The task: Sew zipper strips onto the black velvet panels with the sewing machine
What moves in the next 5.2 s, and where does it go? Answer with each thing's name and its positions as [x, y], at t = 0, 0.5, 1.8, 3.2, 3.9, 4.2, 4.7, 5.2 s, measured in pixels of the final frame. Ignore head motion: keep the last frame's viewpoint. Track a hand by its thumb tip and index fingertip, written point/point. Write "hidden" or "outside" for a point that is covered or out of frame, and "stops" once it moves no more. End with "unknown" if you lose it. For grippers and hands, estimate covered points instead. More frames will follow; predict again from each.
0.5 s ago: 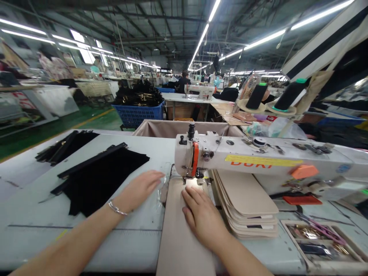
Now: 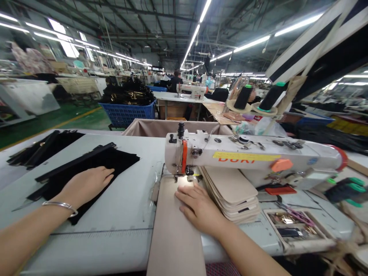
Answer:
beige panel with black stripe: [177, 230] [176, 234] [191, 237] [190, 227] [191, 238] [190, 230] [187, 209] [186, 200]
black velvet panel with zipper: [92, 178] [124, 211] [153, 230] [152, 226] [151, 229] [151, 221] [154, 198] [154, 191]
left hand: [114, 176]/[115, 171] [152, 185]/[153, 177] [171, 182]/[170, 183] outside [165, 256]/[182, 232] [169, 236]/[183, 217] [170, 220]/[182, 209] [162, 234]/[179, 234]
right hand: [182, 208]/[175, 194] [178, 202]/[175, 189] [178, 200]/[177, 186] outside/[181, 251] outside [183, 271]/[176, 265] [182, 247]/[176, 233] [186, 237]/[178, 230]

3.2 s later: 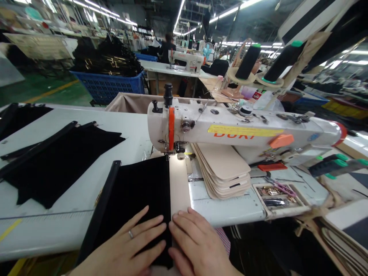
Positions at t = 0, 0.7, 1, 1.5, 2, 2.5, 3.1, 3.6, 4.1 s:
beige panel with black stripe: [180, 203] [181, 214] [179, 206] [177, 187] [176, 179] [176, 168] [174, 160] stops
black velvet panel with zipper: [137, 205] [133, 211] [133, 201] [136, 177] [136, 170] [137, 154] [136, 139] [136, 133] [135, 132]
left hand: [146, 264]/[165, 249] [154, 230]/[171, 209] [158, 212]/[172, 195] [158, 198]/[171, 187] [149, 212]/[168, 211] [154, 190]/[166, 190] [157, 167]/[166, 169] [157, 160]/[166, 162] [157, 159]/[165, 161]
right hand: [173, 251]/[169, 226] [175, 254]/[166, 249] [171, 244]/[164, 238] [170, 223]/[164, 210] [175, 213]/[166, 207] [175, 193]/[167, 186] [172, 177]/[168, 168] [172, 171]/[168, 163] [173, 171]/[168, 162]

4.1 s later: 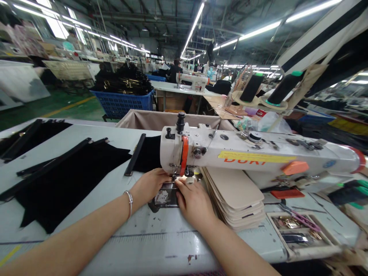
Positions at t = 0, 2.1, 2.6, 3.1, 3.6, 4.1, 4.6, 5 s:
beige panel with black stripe: hidden [176, 254] [174, 236] [172, 234] [169, 236] [172, 241] [176, 243] [181, 250]
black velvet panel with zipper: [68, 182] [68, 182] [68, 182] [68, 182] [70, 170] [88, 227] [114, 248] [122, 261]
left hand: [164, 179]/[172, 181] [169, 220]/[181, 209] [171, 204]/[177, 192] [172, 200]/[178, 190] [101, 175]/[102, 169] [119, 180]/[126, 174] [143, 181]/[135, 178] [161, 187]/[160, 189]

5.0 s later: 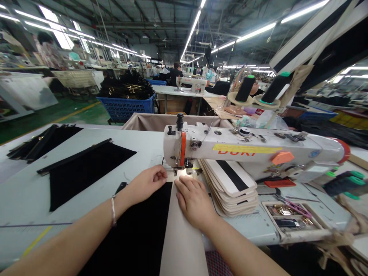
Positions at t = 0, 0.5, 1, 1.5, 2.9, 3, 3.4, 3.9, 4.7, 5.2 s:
beige panel with black stripe: [183, 230] [190, 229] [190, 231] [189, 231] [187, 211] [187, 208] [186, 192] [185, 182] [183, 174] [183, 174]
black velvet panel with zipper: [135, 234] [150, 224] [149, 222] [149, 222] [149, 200] [149, 198] [151, 184] [151, 170] [151, 153] [151, 152]
left hand: [165, 179]/[164, 181] [171, 176]/[172, 178] [171, 177]/[174, 178] [169, 190]/[176, 182] [165, 235]/[183, 217] [165, 234]/[182, 217] [156, 231]/[175, 228] [162, 207]/[175, 204] [168, 179]/[175, 178] [168, 177]/[175, 176]
right hand: [180, 194]/[176, 182] [178, 194]/[176, 179] [175, 197]/[176, 179] [176, 197]/[176, 182] [180, 253]/[176, 238] [178, 252]/[175, 234] [178, 236]/[174, 219] [178, 219]/[174, 202] [176, 195]/[175, 180] [175, 194]/[175, 180]

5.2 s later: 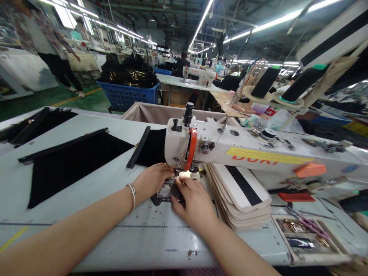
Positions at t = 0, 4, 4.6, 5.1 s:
left hand: [168, 177]/[176, 177] [169, 194]/[177, 184] [170, 201]/[181, 189] [169, 200]/[181, 189]

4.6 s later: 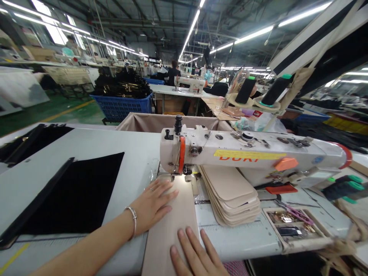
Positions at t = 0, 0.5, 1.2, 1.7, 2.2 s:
beige panel with black stripe: [174, 226] [172, 227] [173, 236] [190, 242] [190, 241]
black velvet panel with zipper: [72, 198] [72, 198] [70, 237] [143, 240] [143, 237]
left hand: [168, 205]/[178, 192] [168, 203]/[178, 192] [105, 170]/[101, 169] [165, 188]/[167, 187] [169, 180]/[167, 183]
right hand: [182, 266]/[171, 251] [185, 264]/[174, 246] [176, 200]/[172, 187] [180, 198]/[173, 186] [172, 202]/[174, 183]

